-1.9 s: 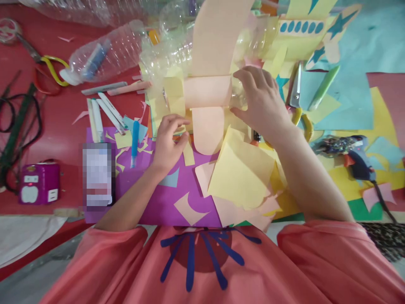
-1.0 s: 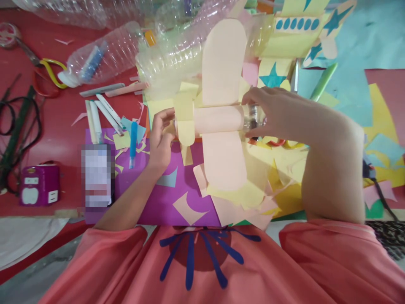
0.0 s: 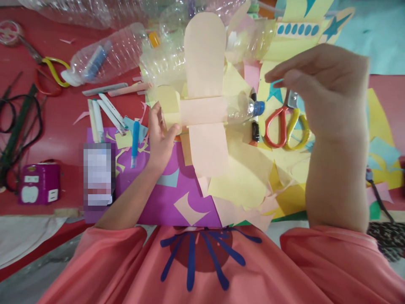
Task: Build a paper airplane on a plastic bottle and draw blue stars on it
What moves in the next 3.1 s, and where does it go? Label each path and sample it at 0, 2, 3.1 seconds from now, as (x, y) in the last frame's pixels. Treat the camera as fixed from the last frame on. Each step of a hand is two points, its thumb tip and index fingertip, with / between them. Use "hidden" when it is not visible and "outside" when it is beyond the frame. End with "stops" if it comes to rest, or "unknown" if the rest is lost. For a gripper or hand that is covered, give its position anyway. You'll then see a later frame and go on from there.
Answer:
dark blue hot glue gun: hidden (258, 131) (245, 138)
left hand: (179, 124)/(166, 103) (190, 136)/(170, 107) unknown
right hand: (278, 83)/(274, 82) (240, 146)/(240, 147) (228, 149)/(235, 157)

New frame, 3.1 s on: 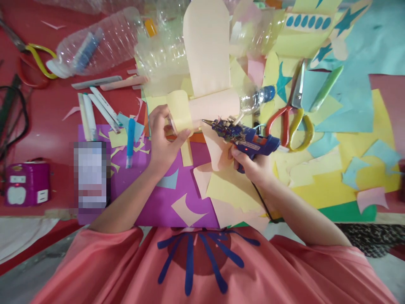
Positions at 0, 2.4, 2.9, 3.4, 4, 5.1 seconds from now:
dark blue hot glue gun: (247, 140) (276, 132) (382, 145) (367, 152) stops
small yellow paper strip: (187, 154) (187, 154) (187, 154) (187, 154) (185, 152) (234, 90)
right hand: (229, 151)/(235, 159) (254, 141)/(253, 147) (364, 146)/(374, 157) (355, 140)/(361, 152) (188, 146)/(182, 146) (235, 89)/(248, 87)

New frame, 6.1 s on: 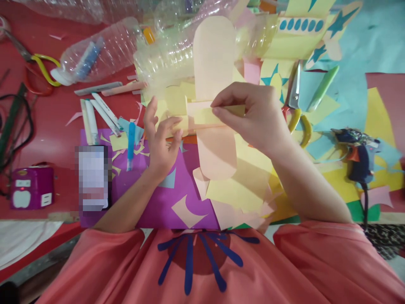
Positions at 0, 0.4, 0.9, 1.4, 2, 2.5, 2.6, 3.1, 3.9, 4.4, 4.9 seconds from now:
left hand: (182, 132)/(182, 121) (180, 131)/(182, 119) (178, 133)/(190, 125) (181, 133)/(197, 124) (182, 134)/(196, 124) (185, 136)/(196, 124) (185, 136)/(196, 124) (186, 136)/(198, 124) (191, 149)/(203, 127) (198, 154)/(201, 127) (200, 152)/(200, 122)
right hand: (217, 110)/(213, 114) (217, 111)/(212, 117) (215, 112)/(206, 118) (216, 112)/(208, 119) (229, 110)/(226, 113) (230, 107)/(231, 111) (228, 107)/(229, 112) (231, 110)/(224, 109) (203, 147)/(204, 121) (206, 144)/(206, 117) (210, 150)/(208, 119)

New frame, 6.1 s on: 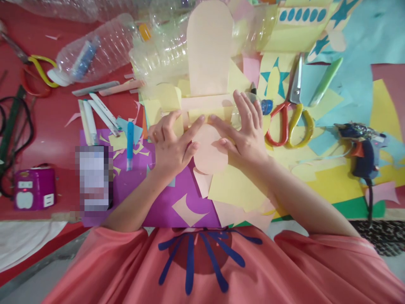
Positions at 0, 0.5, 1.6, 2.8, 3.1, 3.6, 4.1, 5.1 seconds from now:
plastic bottle airplane with peach paper wings: (208, 107) (208, 107) (208, 107) (208, 107) (207, 106) (203, 97) (200, 96) (215, 98)
blue marker pen: (130, 144) (130, 144) (130, 144) (130, 144) (130, 144) (131, 138) (125, 129) (173, 125)
left hand: (201, 149)/(198, 119) (194, 146)/(194, 117) (199, 149)/(201, 116) (194, 143)/(197, 114) (177, 137)/(184, 108) (134, 144)/(126, 131) (129, 142)/(123, 138) (170, 138)/(168, 130)
right hand: (218, 145)/(210, 115) (232, 136)/(221, 113) (225, 145)/(219, 111) (238, 124)/(227, 107) (229, 121)/(225, 100) (234, 115)/(221, 97) (228, 129)/(213, 118) (231, 129)/(227, 126)

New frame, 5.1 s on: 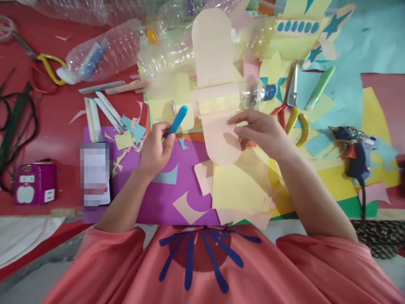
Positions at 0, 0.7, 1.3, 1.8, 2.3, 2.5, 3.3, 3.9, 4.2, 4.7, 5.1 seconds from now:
plastic bottle airplane with peach paper wings: (217, 99) (212, 97) (213, 100) (213, 100) (213, 101) (213, 105) (212, 105) stops
blue marker pen: (176, 123) (202, 136) (230, 162) (248, 133) (241, 135) (239, 137) (243, 139) (230, 133) (223, 138) (220, 138) (219, 138)
left hand: (173, 136)/(171, 128) (191, 145)/(196, 137) (206, 163)/(208, 158) (142, 118)/(147, 117) (212, 166)/(219, 154) (210, 165)/(216, 156) (211, 166)/(219, 160) (211, 168)/(216, 161) (211, 168)/(214, 163) stops
right hand: (232, 128)/(228, 126) (221, 145)/(216, 135) (220, 164)/(206, 154) (255, 117)/(241, 133) (241, 133)/(229, 132) (237, 136)/(227, 134) (230, 139)/(228, 135) (213, 135)/(217, 134) (207, 139)/(210, 138) (206, 140)/(207, 139) (206, 141)/(207, 141)

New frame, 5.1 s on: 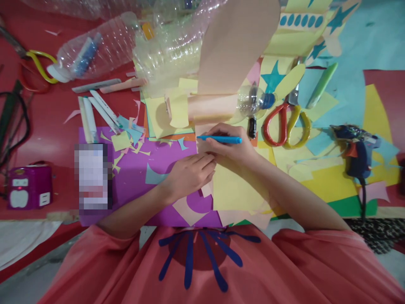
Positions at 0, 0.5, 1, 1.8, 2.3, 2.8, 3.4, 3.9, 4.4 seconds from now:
blue marker pen: (220, 139) (226, 139) (234, 137) (248, 138) (255, 137) (246, 146) (258, 144) (248, 144) (245, 146)
left hand: (214, 167)/(214, 164) (214, 168)/(214, 165) (213, 168)/(214, 165) (213, 168)/(214, 166) (211, 169)/(214, 166) (204, 162)/(213, 161) (199, 156)/(202, 147) stops
right hand: (206, 141)/(207, 141) (211, 140)/(213, 142) (219, 138)/(220, 139) (232, 137)/(234, 139) (239, 135)/(243, 139) (228, 143)/(227, 139) (237, 140)/(242, 139) (232, 141)/(235, 143) (230, 144)/(231, 146)

